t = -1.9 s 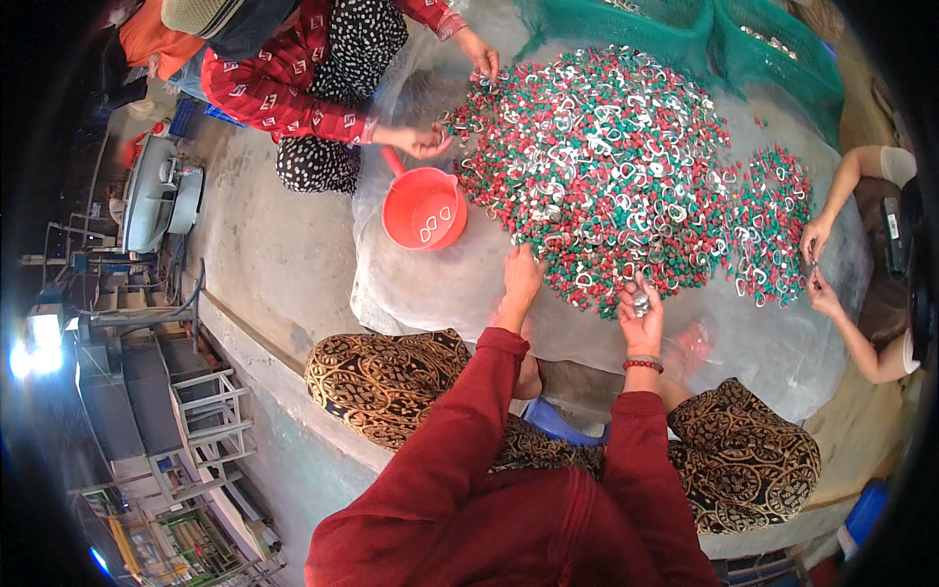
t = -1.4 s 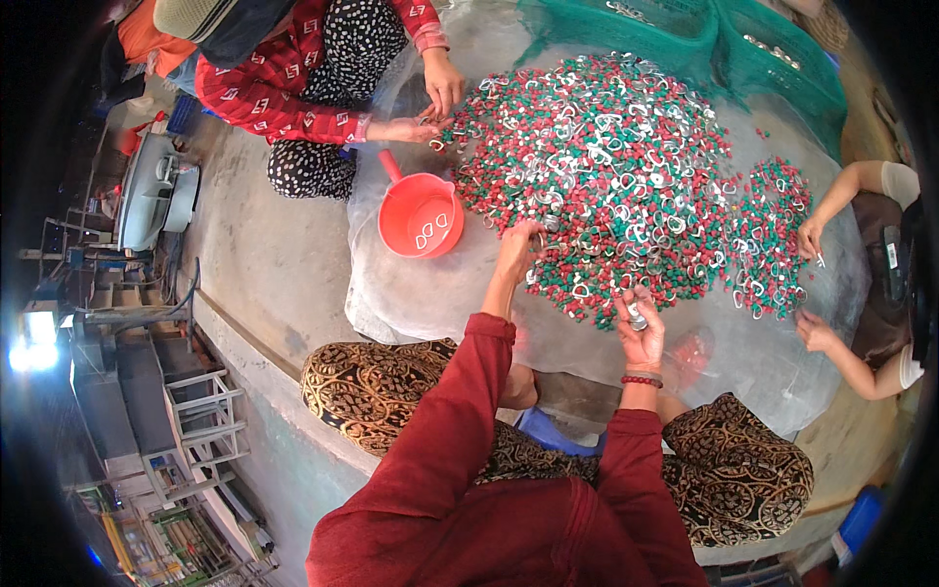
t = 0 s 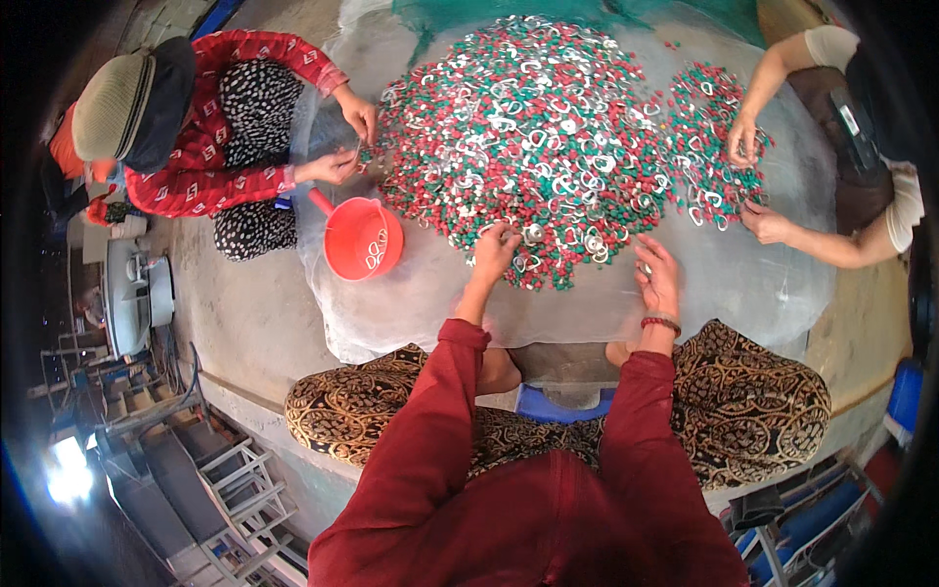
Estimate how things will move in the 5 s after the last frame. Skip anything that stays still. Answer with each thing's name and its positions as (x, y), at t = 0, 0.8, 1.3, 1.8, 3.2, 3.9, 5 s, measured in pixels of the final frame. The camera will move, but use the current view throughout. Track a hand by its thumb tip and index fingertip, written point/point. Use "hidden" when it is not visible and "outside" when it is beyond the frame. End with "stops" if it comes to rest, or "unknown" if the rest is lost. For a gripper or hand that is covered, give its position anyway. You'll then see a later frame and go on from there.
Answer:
bunch of round silver metal caps: (646, 270) (625, 260) (624, 260) (603, 249) hidden (595, 271) (628, 256)
left hand: (518, 238)/(514, 231) (543, 232)/(537, 220) (547, 225)/(536, 231) (494, 186)/(484, 173) (523, 220)/(517, 223) (598, 249)/(590, 234) (523, 208)/(525, 203)
right hand: (635, 249)/(638, 236) (629, 241)/(620, 237) (641, 245)/(621, 225) (615, 231)/(604, 229) (571, 258)/(579, 245) (602, 244)/(589, 235) (648, 245)/(635, 237)

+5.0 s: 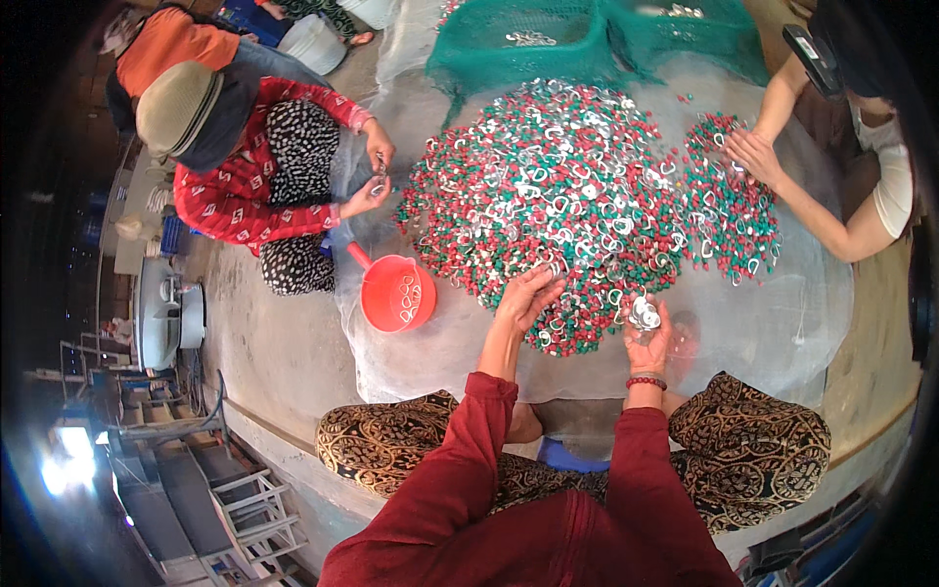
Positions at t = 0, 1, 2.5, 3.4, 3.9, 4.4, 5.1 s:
bunch of round silver metal caps: (644, 314) (638, 228) hidden hidden hidden hidden hidden
bunch of silver-white pull rings: hidden hidden (623, 293) (607, 311) (596, 315) (584, 319) (605, 314)
left hand: (546, 271)/(549, 266) (522, 295)/(525, 273) (533, 241)/(516, 223) (501, 297)/(494, 294) (518, 306)/(507, 310) (564, 314)/(560, 311) (558, 302)/(550, 299)
right hand: (663, 302)/(650, 296) (655, 214)/(640, 202) (659, 261)/(611, 242) (606, 307)/(601, 290) (601, 301)/(598, 287) (590, 297)/(570, 297) (621, 292)/(603, 286)

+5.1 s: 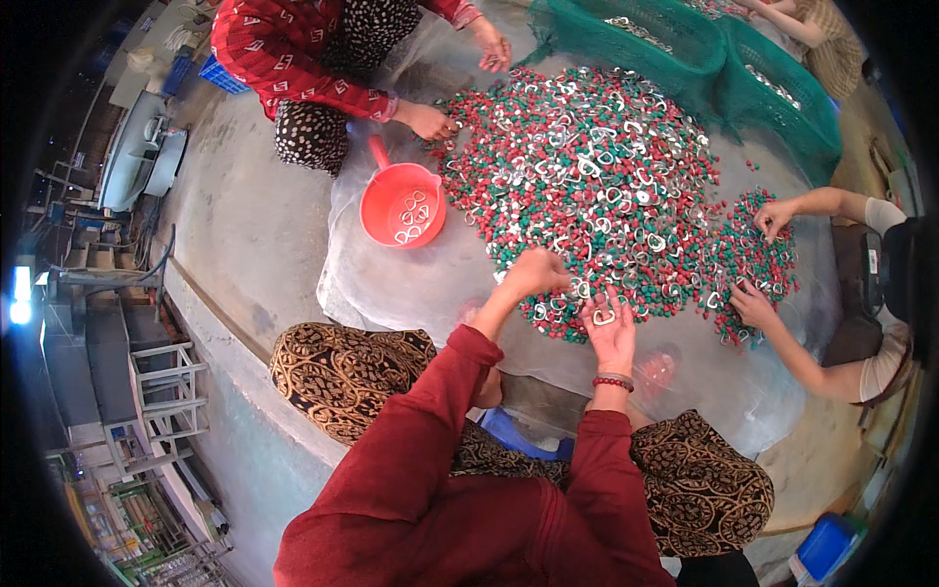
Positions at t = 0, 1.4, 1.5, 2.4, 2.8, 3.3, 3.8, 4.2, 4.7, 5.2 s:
bunch of silver-white pull rings: (603, 314) (624, 316) (627, 317) (606, 315) (627, 320) (624, 319) (661, 343) (657, 346) (646, 333) (656, 332)
left hand: (568, 284)/(559, 277) (561, 265)/(547, 261) (552, 270)/(535, 268) (605, 290)/(597, 280) (542, 256)/(541, 251) (585, 261)/(577, 266) (589, 289)/(604, 275) (557, 320)/(580, 319) (550, 281)/(551, 268) (571, 265)/(594, 262)
right hand: (627, 301)/(612, 287) (654, 307)/(640, 285) (650, 305)/(637, 284) (631, 303)/(612, 288) (645, 305)/(635, 292) (650, 307)/(631, 292) (676, 328)/(679, 305) (675, 326)/(673, 305) (660, 313)/(656, 295) (671, 324)/(676, 300)

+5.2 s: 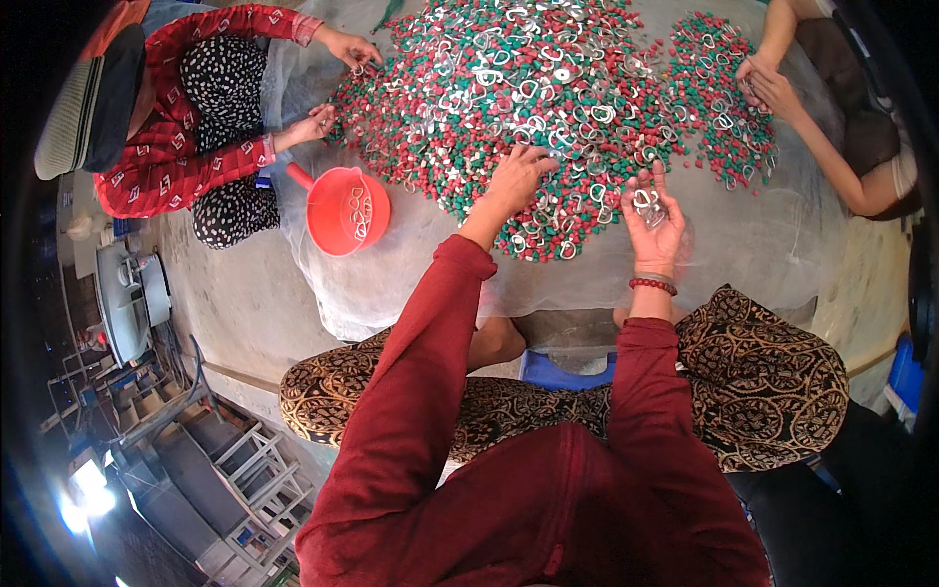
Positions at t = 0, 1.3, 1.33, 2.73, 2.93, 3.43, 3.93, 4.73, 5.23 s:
bunch of silver-white pull rings: (648, 207) (652, 213) (652, 213) hidden (640, 194) (634, 206) (630, 216) stops
bunch of metallic D-shaped pull rings: hidden hidden hidden (532, 245) (535, 216) hidden hidden hidden hidden
left hand: (531, 177)/(552, 163) (535, 224)/(536, 210) (534, 218)/(532, 206) (534, 199)/(556, 222) (524, 177)/(540, 207) (523, 243)/(507, 239) (517, 211)/(517, 222) (533, 225)/(518, 223) (544, 227)/(533, 222)
right hand: (661, 192)/(655, 163) (671, 196)/(656, 169) (671, 196)/(656, 170) (568, 216)/(574, 221) (607, 192)/(612, 195) (606, 216)/(611, 205) (611, 210)/(614, 208) (604, 209)/(608, 200) (622, 193)/(624, 193)

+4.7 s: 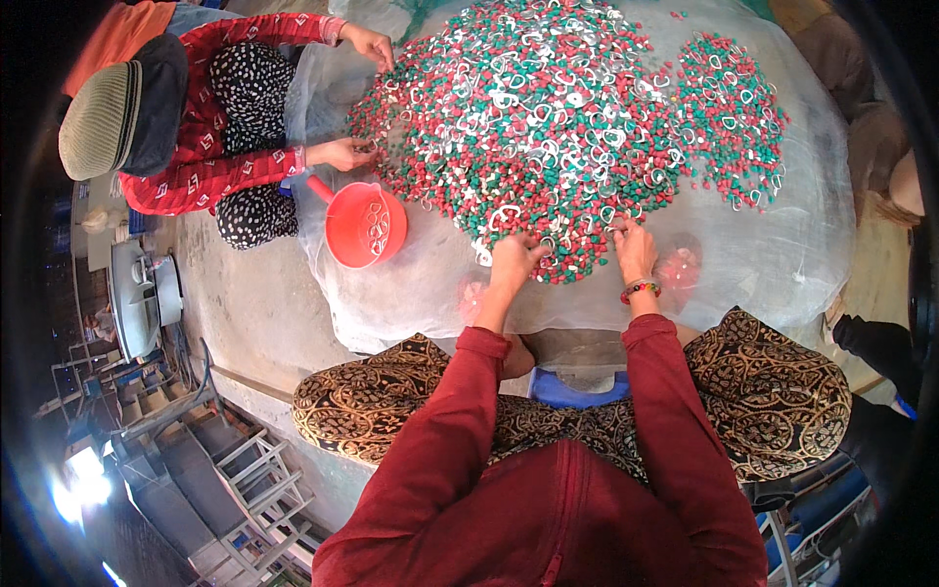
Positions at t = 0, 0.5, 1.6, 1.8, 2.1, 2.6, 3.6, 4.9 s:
bunch of metallic D-shaped pull rings: hidden hidden hidden hidden (525, 249) (540, 250) (537, 255) (502, 238)
left hand: (546, 246)/(531, 244) (556, 249)/(545, 244) (547, 253)/(544, 248) (537, 231)/(536, 232) (522, 222)/(538, 221) (539, 219)/(559, 211) (520, 221)/(546, 221) (470, 220)/(484, 207)
right hand: (616, 232)/(620, 223) (633, 216)/(635, 215) (557, 269)/(560, 263) (566, 255)/(572, 257) (580, 225)/(582, 220) (611, 222)/(616, 223) (615, 208)/(621, 208) (644, 182)/(629, 175)

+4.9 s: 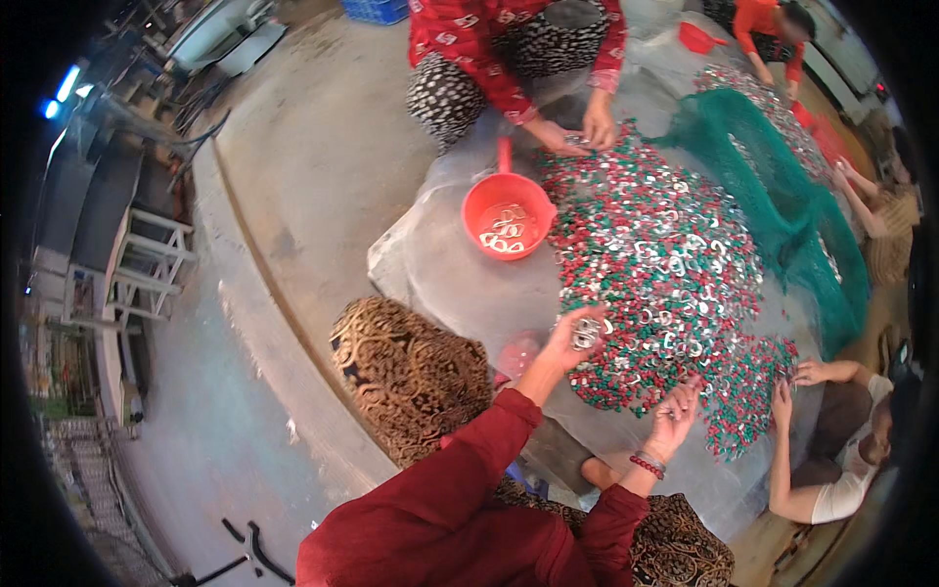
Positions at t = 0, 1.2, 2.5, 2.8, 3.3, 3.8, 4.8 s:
bunch of silver-white pull rings: (673, 412) (700, 407) (706, 417) (691, 406) (683, 417) (677, 418) (664, 418)
bunch of metallic D-shaped pull rings: (587, 335) (480, 216) (507, 227) stops
left hand: (588, 306)/(602, 307) (461, 203)/(476, 197) (552, 208)/(545, 190) (626, 269)/(625, 251) (596, 322)/(605, 313) (589, 312)/(579, 305) (604, 361)/(602, 348)
right hand: (701, 391)/(701, 380) (721, 413)/(723, 376) (733, 433)/(736, 386) (712, 414)/(719, 383) (703, 411)/(701, 387) (603, 375)/(609, 371) (680, 423)/(684, 405)

